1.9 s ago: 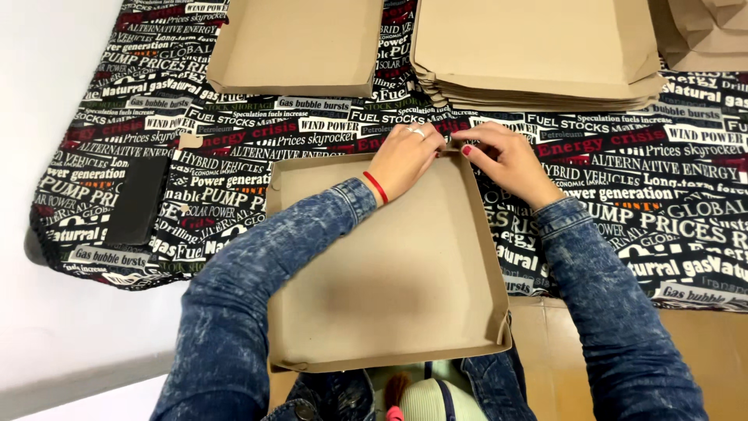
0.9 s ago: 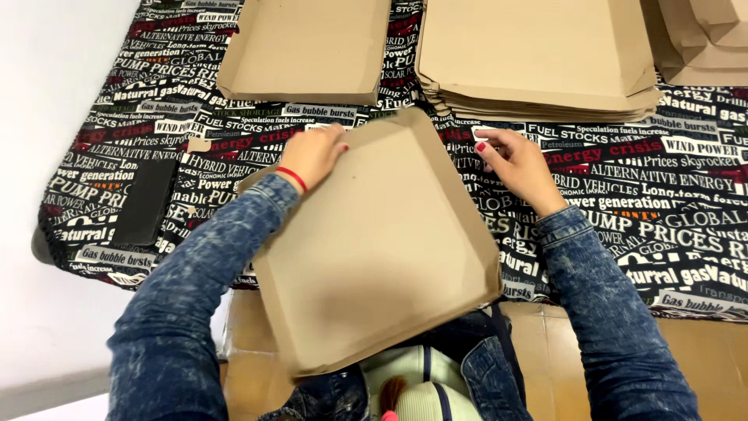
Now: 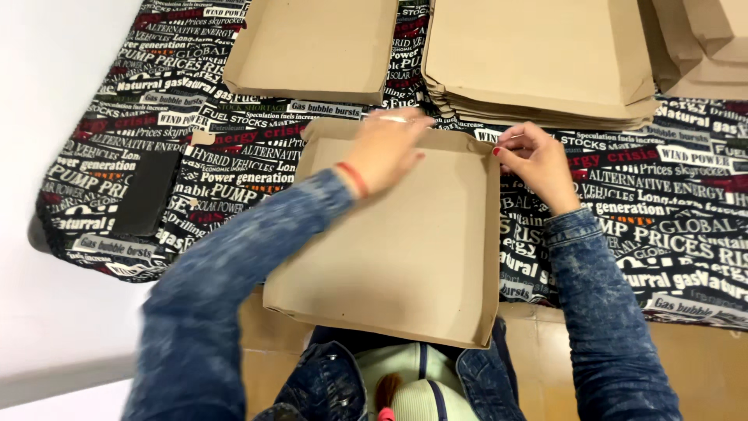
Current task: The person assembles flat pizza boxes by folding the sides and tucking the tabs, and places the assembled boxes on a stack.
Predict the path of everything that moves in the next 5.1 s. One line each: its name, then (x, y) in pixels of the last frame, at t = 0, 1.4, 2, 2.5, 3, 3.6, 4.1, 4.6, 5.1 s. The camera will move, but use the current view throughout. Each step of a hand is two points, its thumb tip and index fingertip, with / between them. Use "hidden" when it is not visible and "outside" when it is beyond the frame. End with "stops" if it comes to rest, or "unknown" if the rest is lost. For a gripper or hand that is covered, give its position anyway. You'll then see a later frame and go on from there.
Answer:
brown cardboard pizza box tray: (392, 232) (400, 233) (381, 251) (381, 200) (398, 225) (397, 240) stops
left hand: (411, 149)/(416, 117) (439, 157)/(435, 130) (364, 158)/(361, 147) (288, 146)/(288, 148) (351, 173)/(343, 139) (462, 141)/(469, 136) (467, 143)/(472, 141) (469, 148)/(473, 144) (463, 151)/(468, 146)
right hand: (496, 155)/(497, 137) (489, 161)/(494, 129) (473, 175)/(493, 107) (527, 131)/(508, 117) (504, 150)/(498, 134) (497, 156)/(490, 141) (502, 154)/(494, 140) (502, 153)/(494, 140) (509, 156)/(506, 144)

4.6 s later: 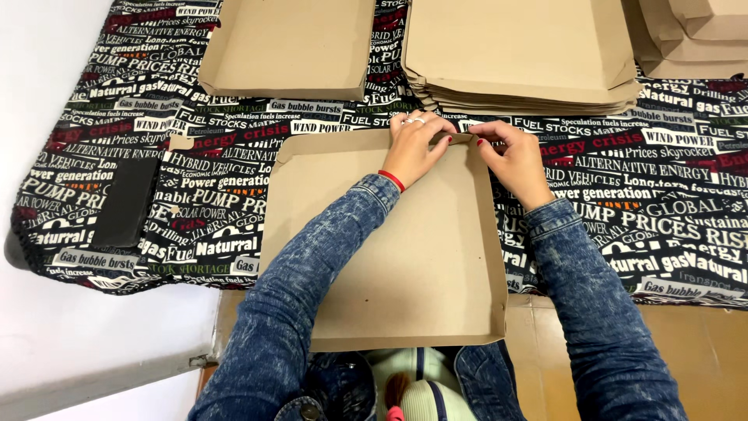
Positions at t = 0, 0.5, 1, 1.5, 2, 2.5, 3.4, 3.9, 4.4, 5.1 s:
brown cardboard pizza box tray: (383, 237) (384, 237) (385, 229) (359, 203) (392, 217) (379, 234) (370, 239) (373, 240) (372, 239) (380, 233)
left hand: (449, 138)/(453, 133) (444, 141)/(448, 136) (410, 139)/(408, 121) (281, 93)/(281, 103) (274, 152)/(272, 129) (448, 139)/(462, 123) (453, 140)/(456, 138) (452, 148)/(450, 151) (453, 147)/(450, 150) (458, 157)/(465, 139)
right hand: (482, 142)/(473, 128) (490, 144)/(486, 132) (485, 149)/(483, 130) (504, 118)/(496, 93) (500, 114)/(489, 109) (480, 137)/(483, 123) (482, 141)/(477, 134) (477, 136)/(475, 134) (480, 130)/(482, 132) (487, 151)/(483, 144)

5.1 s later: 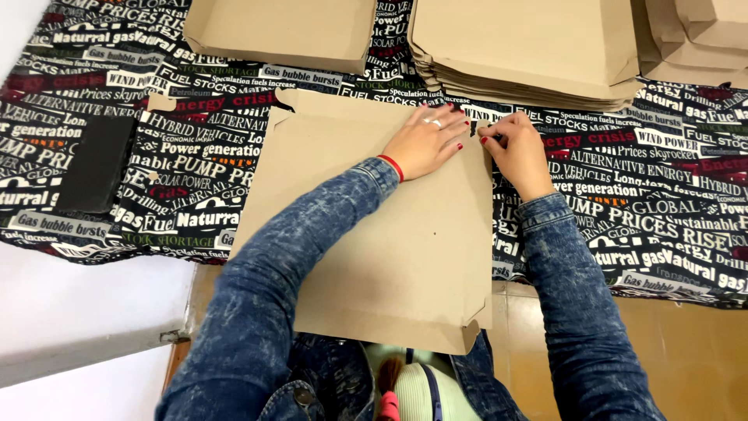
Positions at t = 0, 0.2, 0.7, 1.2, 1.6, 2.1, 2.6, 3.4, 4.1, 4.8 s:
brown cardboard pizza box tray: (372, 216) (373, 217) (373, 220) (372, 216) (353, 214) outside (520, 0) stops
brown cardboard pizza box tray: (285, 16) (285, 16) (285, 16) (285, 16) (285, 16) (285, 16) (285, 16) (301, 11) (345, 223) (376, 219)
left hand: (459, 143)/(466, 126) (425, 148)/(430, 114) (348, 233)/(346, 176) (323, 301)/(348, 279) (232, 218)/(280, 186) outside (489, 74)/(509, 45) (325, 100)/(322, 97) (403, 328)/(408, 330) (451, 126)/(458, 124)
right hand: (487, 140)/(483, 133) (486, 141)/(481, 133) (484, 140)/(482, 131) (488, 136)/(485, 129) (504, 137)/(495, 129) (491, 145)/(486, 132) (482, 152)/(479, 135) (481, 148)/(476, 132) (461, 138)/(455, 116) (479, 131)/(476, 124)

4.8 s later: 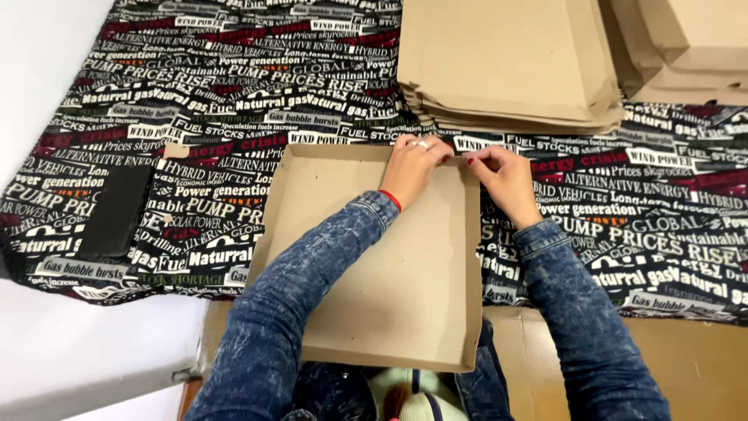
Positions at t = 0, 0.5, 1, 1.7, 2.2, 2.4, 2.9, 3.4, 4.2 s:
brown cardboard pizza box tray: (374, 251) (373, 249) (371, 248) (324, 251) (357, 273) (360, 269) (356, 269) (336, 268) (367, 291)
left hand: (443, 157)/(450, 154) (443, 161)/(448, 157) (382, 164)/(380, 135) (338, 141)/(343, 126) (418, 168)/(415, 171) (417, 168)/(418, 163) (321, 177)/(308, 153) (371, 148)/(377, 147) (430, 169)/(429, 166)
right hand: (470, 161)/(467, 154) (477, 158)/(477, 154) (477, 166)/(480, 138) (471, 254)/(454, 258) (436, 168)/(435, 153) (441, 158)/(440, 156) (433, 161)/(420, 142) (429, 193)/(432, 216) (453, 168)/(450, 161)

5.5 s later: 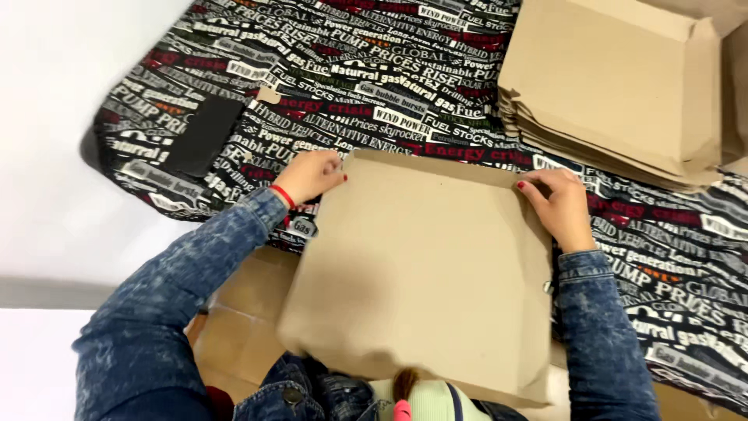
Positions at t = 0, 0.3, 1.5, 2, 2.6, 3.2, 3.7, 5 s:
brown cardboard pizza box tray: (427, 271) (443, 262) (448, 275) (447, 268) (456, 263) (492, 254) (625, 58) (594, 77)
left hand: (350, 177)/(342, 163) (403, 147)/(407, 139) (407, 154)/(411, 155) (406, 177)/(421, 158) (357, 287)/(380, 222) (347, 287)/(385, 284) (487, 73)/(555, 62) (517, 125)/(531, 111)
right hand: (520, 186)/(521, 179) (570, 208)/(574, 205) (434, 132)/(450, 147) (466, 197)/(468, 168) (537, 336)/(549, 296) (560, 395)/(561, 361) (744, 159)/outside (678, 173)/(680, 167)

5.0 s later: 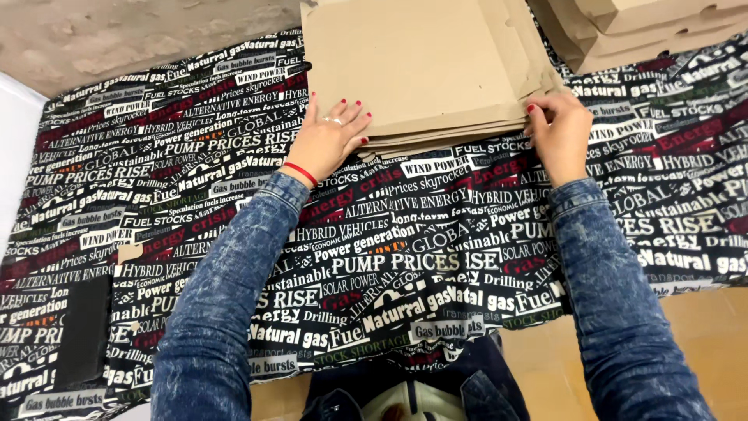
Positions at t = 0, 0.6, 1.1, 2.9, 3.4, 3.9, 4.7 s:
closed brown cardboard pizza box: (654, 12) (654, 12) outside outside outside outside (129, 130)
left hand: (368, 141)/(374, 119) (416, 203)/(421, 163) (397, 187)/(407, 166) (389, 183)/(400, 166) (393, 182)/(404, 167) (310, 141)/(317, 122) (135, 180)/(134, 183)
right hand: (529, 104)/(526, 98) (575, 73)/(575, 66) outside/(657, 15) outside/(681, 1) unknown

